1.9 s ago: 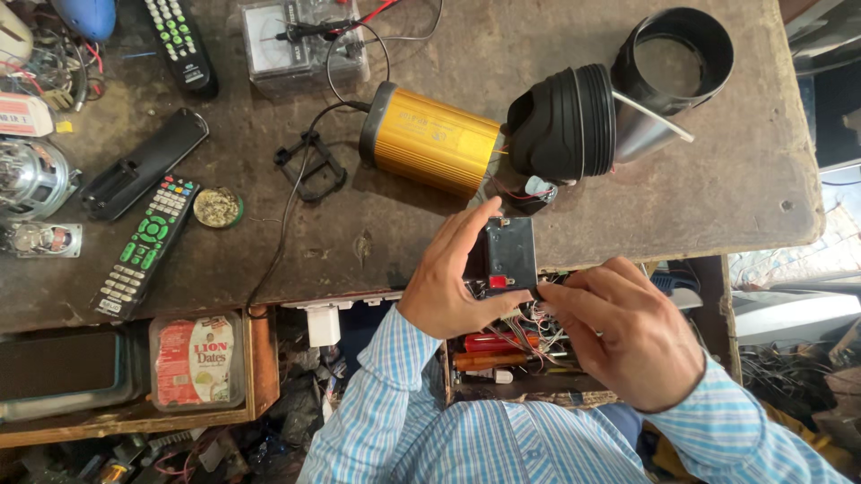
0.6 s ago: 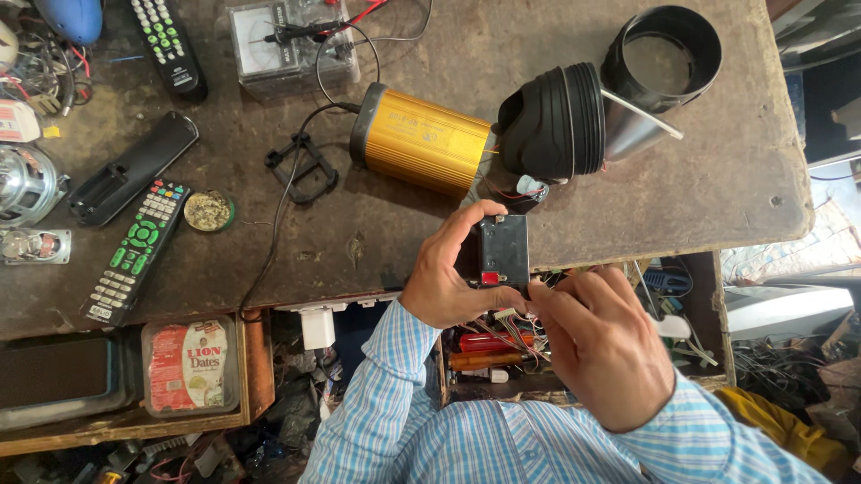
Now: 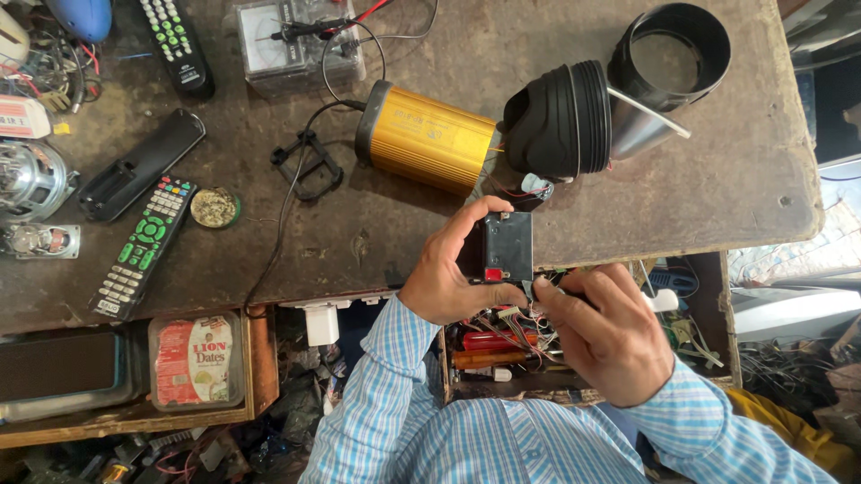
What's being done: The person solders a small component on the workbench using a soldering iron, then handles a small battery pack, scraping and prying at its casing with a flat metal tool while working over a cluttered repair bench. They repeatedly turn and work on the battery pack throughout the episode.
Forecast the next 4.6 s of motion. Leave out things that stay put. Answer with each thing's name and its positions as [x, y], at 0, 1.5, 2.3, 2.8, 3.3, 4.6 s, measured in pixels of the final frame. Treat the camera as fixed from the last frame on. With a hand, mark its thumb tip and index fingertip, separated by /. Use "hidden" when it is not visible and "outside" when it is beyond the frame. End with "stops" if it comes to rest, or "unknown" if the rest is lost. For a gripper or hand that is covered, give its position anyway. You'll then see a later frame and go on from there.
small black battery pack with red terminal: [504, 249] [512, 255] [516, 255] [514, 256] [520, 257] [514, 254]
flat metal blade tool: [545, 282] [582, 259] [568, 277] [694, 229] hidden [581, 255]
dark plastic battery cover plate: [510, 245] [519, 253] [523, 251] [522, 251] [528, 253] [521, 251]
left hand: [528, 306]/[509, 207] [544, 298]/[506, 213] [540, 295]/[499, 219] [539, 295]/[501, 219] [542, 297]/[505, 220] [525, 330]/[510, 195]
right hand: [556, 311]/[542, 283] [595, 270]/[589, 259] [591, 320]/[567, 286] [579, 297]/[554, 277] [570, 305]/[560, 278] [565, 273]/[566, 233]

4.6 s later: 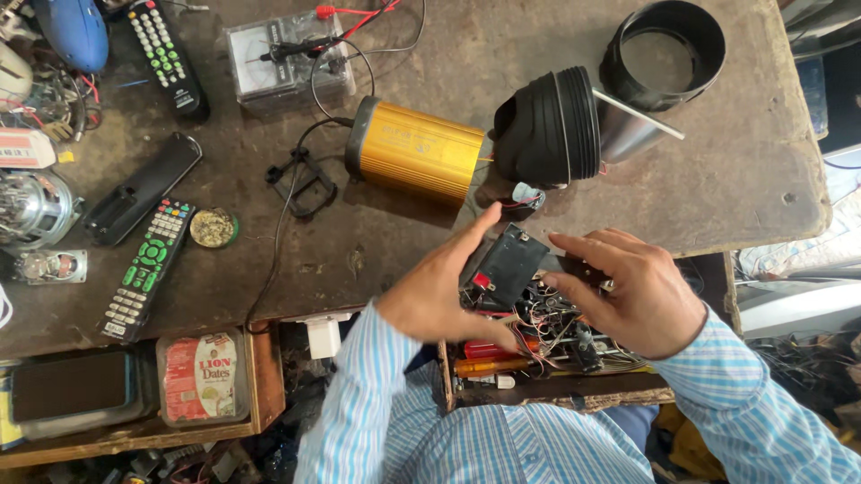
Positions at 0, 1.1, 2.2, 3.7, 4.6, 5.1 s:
small black battery pack with red terminal: [504, 266] [512, 264] [526, 256] [496, 272] [512, 260] [507, 260]
flat metal blade tool: [570, 268] [560, 250] hidden [626, 230] stops
dark plastic battery cover plate: [511, 263] [518, 263] [532, 257] [507, 269] [542, 288] [592, 241]
left hand: [517, 343]/[499, 207] [529, 292]/[506, 229] [529, 284]/[508, 227] [514, 294]/[483, 244] [511, 285]/[490, 242] [518, 285]/[491, 244]
right hand: [557, 284]/[557, 243] [567, 267]/[554, 233] [566, 269]/[547, 237] [519, 303]/[495, 239] [557, 324]/[547, 304] [608, 252]/[624, 224]

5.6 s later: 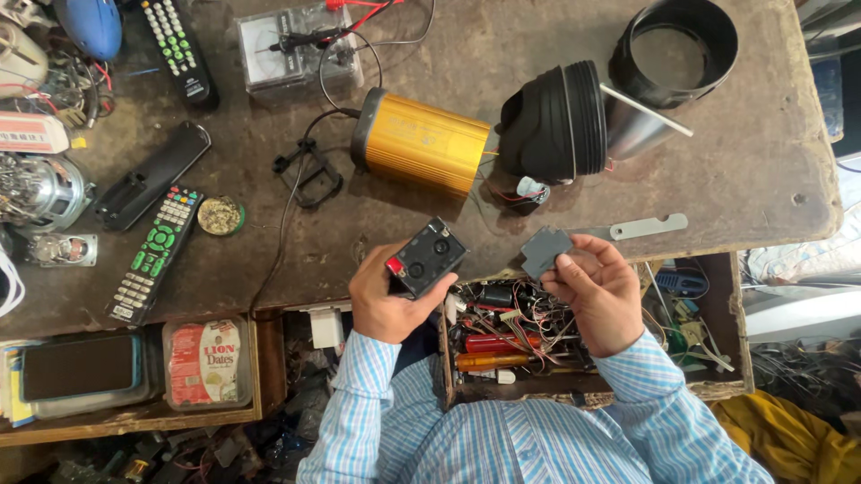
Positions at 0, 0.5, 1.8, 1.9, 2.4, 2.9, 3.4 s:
small black battery pack with red terminal: [426, 258] [427, 255] [494, 255] [492, 255] [488, 259] [504, 250] [495, 253]
dark plastic battery cover plate: [545, 251] [534, 244] [606, 184] stops
left hand: [453, 275]/[426, 243] [444, 274]/[416, 238] [511, 285]/[493, 232] stops
right hand: [566, 261]/[572, 241] [556, 256]/[560, 242] [511, 270]/[502, 252] [511, 268]/[501, 253] [509, 260]/[503, 250] [517, 268]/[514, 252] [516, 265]/[506, 250]

